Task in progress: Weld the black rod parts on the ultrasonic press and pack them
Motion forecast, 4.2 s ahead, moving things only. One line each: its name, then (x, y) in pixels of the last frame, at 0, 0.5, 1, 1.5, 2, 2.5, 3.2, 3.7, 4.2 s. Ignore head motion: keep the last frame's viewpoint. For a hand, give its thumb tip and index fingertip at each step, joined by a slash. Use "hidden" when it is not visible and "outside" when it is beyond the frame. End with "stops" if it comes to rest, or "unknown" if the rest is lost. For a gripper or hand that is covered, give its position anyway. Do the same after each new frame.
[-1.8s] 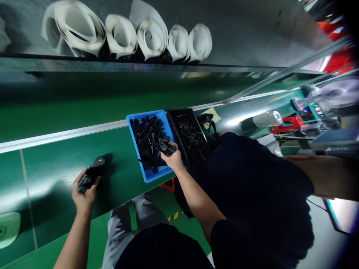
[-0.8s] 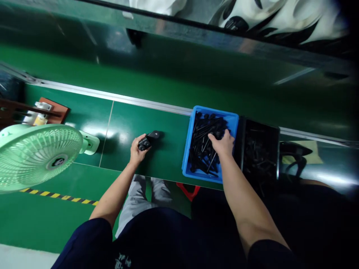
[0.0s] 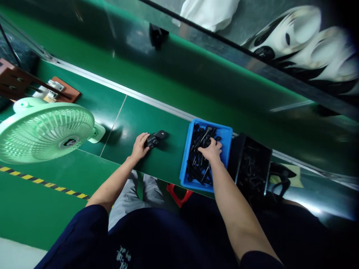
black plastic holder assembly: (155, 139) (151, 138) (152, 140) (156, 144) (153, 153) (150, 157) (153, 157) (157, 157) (160, 158)
left hand: (151, 145)/(150, 135) (148, 146)/(144, 137) (148, 146)/(145, 137) (150, 150)/(150, 142) (149, 158)/(149, 147) (145, 158)/(144, 148) (149, 158)/(148, 147) (152, 161)/(151, 148) (156, 162)/(155, 148)
right hand: (198, 148)/(210, 138) (198, 148)/(210, 139) (198, 147)/(211, 139) (186, 139)/(185, 143) (170, 153)/(173, 151) (170, 163)/(172, 155) (175, 165)/(175, 161) (179, 157)/(179, 161) (181, 163)/(181, 160)

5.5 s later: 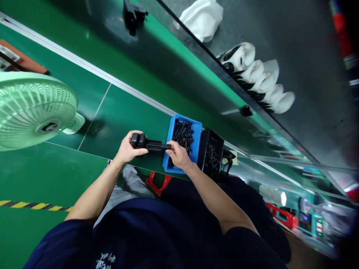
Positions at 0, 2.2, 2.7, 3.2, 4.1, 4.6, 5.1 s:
black plastic holder assembly: (148, 144) (155, 158) (155, 156) (154, 153) (133, 140) (128, 130) (123, 118)
black bin of rods: (211, 152) (211, 152) (211, 152) (211, 152) (211, 152) (213, 153) (204, 149)
left hand: (149, 150)/(143, 135) (166, 144)/(164, 149) unknown
right hand: (167, 150)/(165, 146) (163, 147)/(166, 144) (160, 144)/(165, 142) (157, 146)/(160, 140) (180, 141)/(182, 133) (201, 153)/(201, 152) (197, 151)/(198, 148)

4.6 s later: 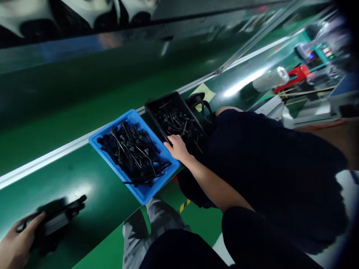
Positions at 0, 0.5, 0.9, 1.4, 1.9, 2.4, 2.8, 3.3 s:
black plastic holder assembly: (75, 210) (42, 222) stops
black bin of rods: (177, 126) (168, 128) (160, 129) stops
small black knobbed part: hidden hidden hidden (162, 131) (179, 139) (176, 139) (176, 139) (173, 130)
right hand: (164, 143)/(164, 140) (157, 149)/(156, 143) (170, 136)/(169, 127) (169, 136)/(167, 128) (175, 136)/(172, 137) (173, 138)/(171, 138) (173, 140)/(171, 137) (173, 134)/(171, 133)

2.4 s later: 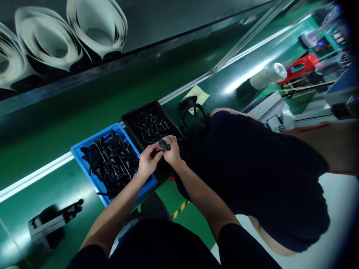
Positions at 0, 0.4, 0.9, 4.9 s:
black bin of rods: (153, 133) (153, 133) (153, 133) outside
small black knobbed part: (164, 146) (164, 145) (162, 137) hidden
left hand: (162, 153)/(160, 143) (161, 153)/(159, 144) (146, 158)/(145, 153) unknown
right hand: (161, 144)/(160, 144) (163, 146)/(161, 143) (162, 141)/(161, 139) outside

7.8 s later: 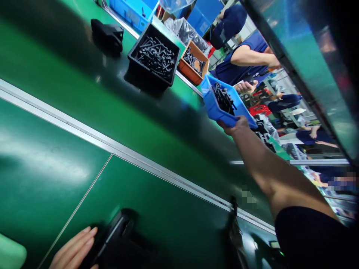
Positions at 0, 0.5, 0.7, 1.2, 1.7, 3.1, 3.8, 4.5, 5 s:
black plastic holder assembly: (119, 241) (119, 241) (119, 241) (129, 239) (172, 222) (178, 215) stops
blue bin of black rods: (225, 102) (216, 113) (213, 117) (215, 70) stops
dark olive pouch: (236, 239) (236, 239) (236, 239) (247, 251) (259, 264) outside stops

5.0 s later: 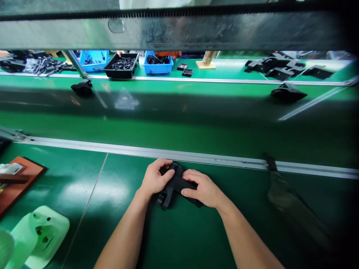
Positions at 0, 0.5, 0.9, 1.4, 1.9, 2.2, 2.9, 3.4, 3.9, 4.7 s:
black plastic holder assembly: (175, 184) (175, 184) (175, 184) (175, 183) (174, 183) (175, 184) (175, 193) (160, 210) stops
brown plastic bin: (167, 55) (167, 55) (167, 55) (167, 55) (167, 55) (167, 55) (167, 55) (167, 55) (174, 117) (161, 110)
left hand: (173, 171)/(173, 164) (172, 170)/(173, 164) (172, 170)/(173, 164) (172, 170)/(173, 164) (172, 171)/(173, 164) (172, 171)/(173, 164) (172, 172)/(172, 170) (172, 187)/(169, 188) (171, 187)/(170, 186) (170, 183)/(168, 185)
right hand: (180, 191)/(182, 186) (180, 191)/(183, 186) (180, 191)/(183, 186) (180, 191)/(183, 186) (180, 191)/(182, 186) (180, 191)/(182, 186) (178, 201)/(181, 192) (195, 138)/(196, 130) (187, 145)/(190, 139) (165, 134)/(165, 134)

